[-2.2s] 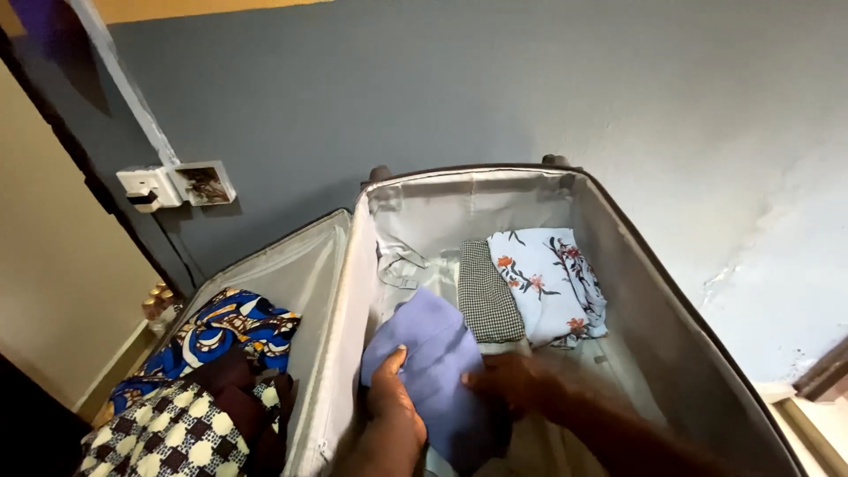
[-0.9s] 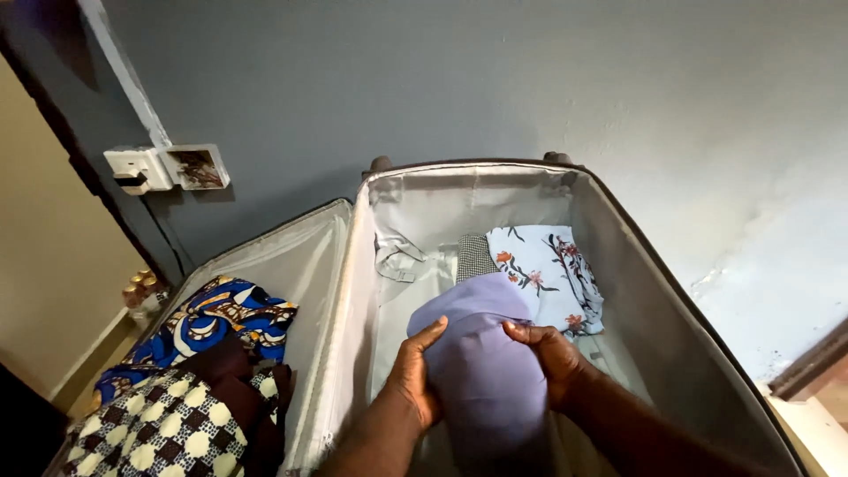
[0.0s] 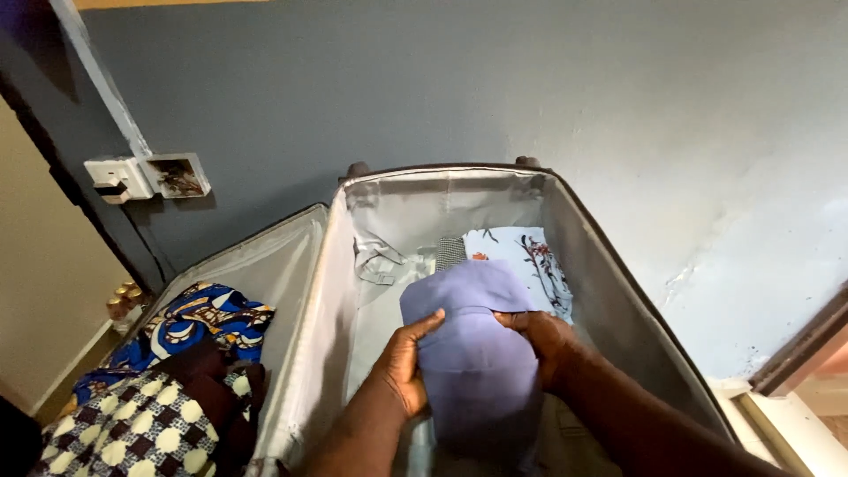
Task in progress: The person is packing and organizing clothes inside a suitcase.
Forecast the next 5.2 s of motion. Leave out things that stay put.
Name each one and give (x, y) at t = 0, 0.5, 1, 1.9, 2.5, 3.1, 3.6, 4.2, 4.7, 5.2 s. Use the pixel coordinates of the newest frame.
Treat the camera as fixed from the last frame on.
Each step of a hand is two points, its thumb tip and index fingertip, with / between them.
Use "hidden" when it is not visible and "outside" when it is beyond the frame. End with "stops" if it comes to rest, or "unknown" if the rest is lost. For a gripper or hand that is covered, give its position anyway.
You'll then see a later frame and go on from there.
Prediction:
folded purple-blue garment: (474, 355) (451, 333) (484, 311) (499, 347) (597, 423) outside outside outside outside outside
left hand: (444, 311)/(468, 331) (425, 297)/(432, 295) (465, 289)/(481, 293) (464, 311)/(501, 312) (561, 376)/(601, 387) outside outside outside outside outside
right hand: (498, 315)/(486, 324) (505, 309)/(518, 333) (527, 299)/(508, 301) (549, 337)/(537, 333) (689, 433)/(642, 400) outside outside outside outside outside

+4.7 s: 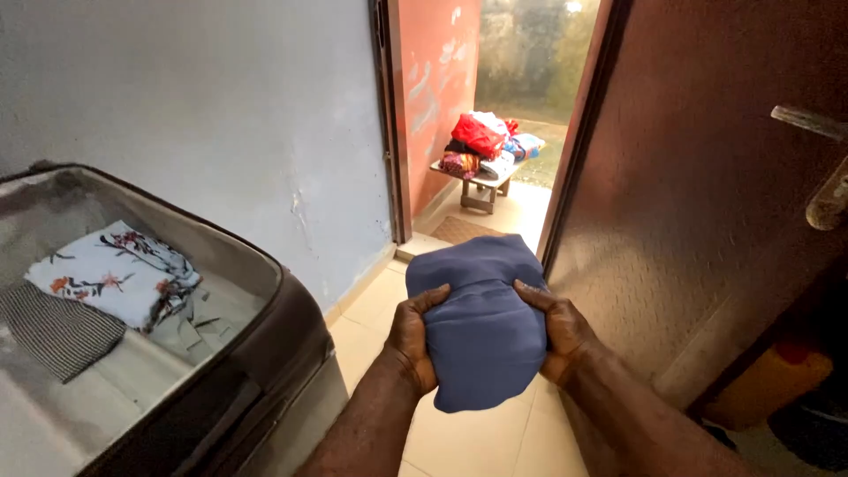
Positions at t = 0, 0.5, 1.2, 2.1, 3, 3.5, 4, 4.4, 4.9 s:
folded purple-blue garment: (478, 319) (484, 301) (446, 244) (470, 188) (452, 154) (445, 149) (461, 122) (476, 118) (479, 104)
left hand: (444, 285)/(470, 303) (454, 267)/(473, 284) (419, 208)/(447, 229) (449, 159)/(470, 176) (434, 127)/(453, 140) (429, 123)/(445, 137) (448, 100)/(460, 110) (464, 97)/(475, 109) (467, 83)/(479, 95)
right hand: (517, 280)/(502, 293) (522, 261)/(509, 280) (481, 208)/(471, 233) (497, 160)/(481, 181) (475, 138)/(468, 151) (467, 134)/(459, 148) (479, 108)/(473, 119) (494, 106)/(489, 118) (497, 94)/(491, 105)

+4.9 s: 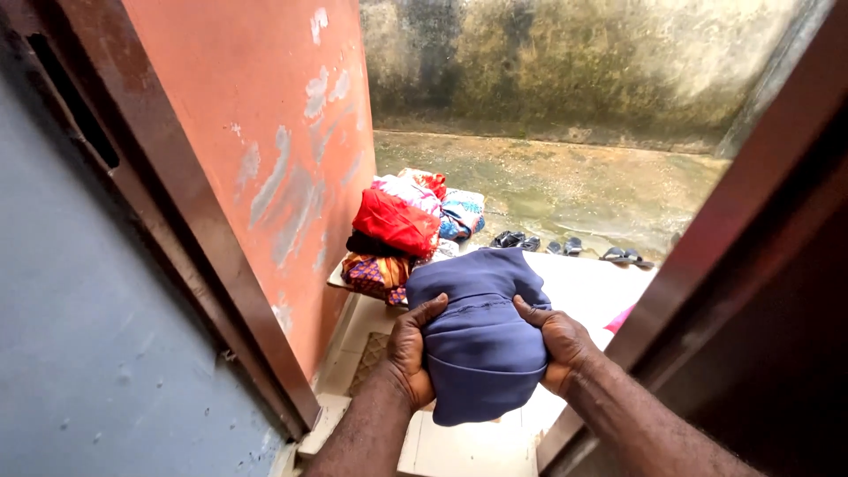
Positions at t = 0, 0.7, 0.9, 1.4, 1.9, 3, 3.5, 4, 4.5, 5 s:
folded purple-blue garment: (480, 333) (471, 261) (468, 244) (480, 193) (497, 184) (501, 151) (497, 130) (503, 119) (495, 130) (481, 132)
left hand: (444, 296)/(475, 306) (441, 223)/(464, 237) (440, 200)/(465, 217) (464, 154)/(483, 174) (481, 153)/(492, 167) (485, 118)/(498, 132) (488, 108)/(496, 120) (493, 108)/(497, 118) (486, 114)/(489, 125) (476, 114)/(476, 126)
right hand: (519, 297)/(501, 308) (503, 230)/(489, 242) (499, 215)/(488, 225) (509, 165)/(496, 178) (523, 155)/(518, 162) (521, 130)/(514, 139) (510, 108)/(503, 118) (513, 93)/(505, 108) (503, 114)/(495, 120) (487, 121)/(479, 122)

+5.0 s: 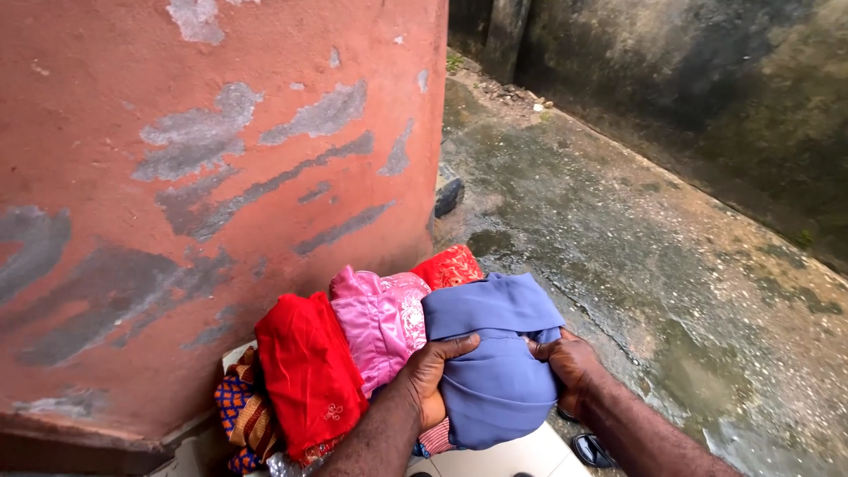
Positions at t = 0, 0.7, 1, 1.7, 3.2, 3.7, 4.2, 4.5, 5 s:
folded purple-blue garment: (493, 356) (506, 342) (491, 353) (454, 333) (495, 361) (495, 361) (495, 361) hidden hidden
left hand: (476, 337)/(488, 340) (489, 344)/(475, 337) (481, 354)/(461, 347) (444, 334)/(408, 325) (379, 357)/(438, 308) (325, 394)/(397, 321) outside/(282, 378) outside/(209, 437) outside
right hand: (525, 341)/(522, 320) (531, 329)/(511, 324) (511, 348)/(497, 333) (465, 331)/(465, 317) (536, 254)/(487, 282) (498, 252)/(450, 284) (373, 265)/(338, 310) (301, 277)/(267, 339) (158, 355)/(123, 441)

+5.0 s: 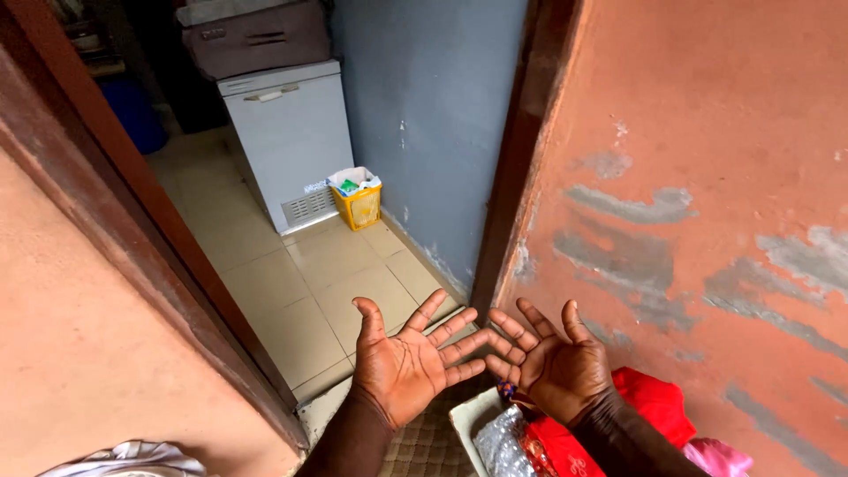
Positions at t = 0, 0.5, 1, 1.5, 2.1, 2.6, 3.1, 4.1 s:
left hand: (353, 296)/(448, 292) (279, 237)/(371, 233) (205, 214)/(301, 210) (240, 161)/(312, 165) (292, 126)/(346, 130) (263, 107)/(315, 109) (170, 74)/(231, 83) (70, 32)/(132, 41)
right hand: (571, 298)/(514, 301) (478, 225)/(436, 237) (395, 192)/(365, 210) (389, 144)/(363, 162) (414, 114)/(389, 127) (376, 88)/(355, 103) (291, 68)/(274, 83) (195, 27)/(181, 47)

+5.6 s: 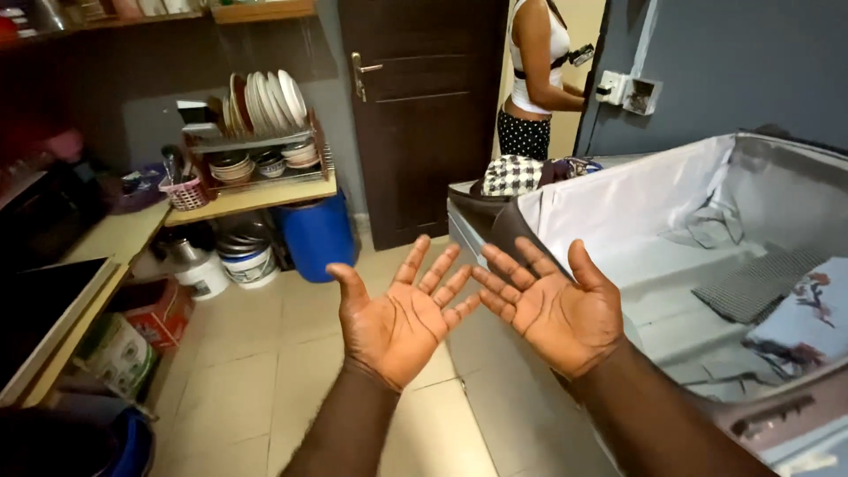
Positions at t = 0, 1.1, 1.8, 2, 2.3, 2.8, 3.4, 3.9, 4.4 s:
left hand: (325, 266)/(431, 236) (421, 135)/(501, 153) (475, 102)/(547, 130) (500, 102)/(569, 132) (544, 108)/(605, 143) (588, 141)/(629, 184) (611, 178)/(622, 229) (626, 199)/(619, 233) (636, 224)/(632, 253)
right hand: (580, 239)/(513, 238) (573, 171)/(554, 181) (607, 151)/(593, 165) (624, 143)/(615, 161) (648, 148)/(642, 180) (647, 176)/(653, 215) (663, 231)/(655, 255) (632, 238)/(637, 249) (646, 267)/(640, 269)

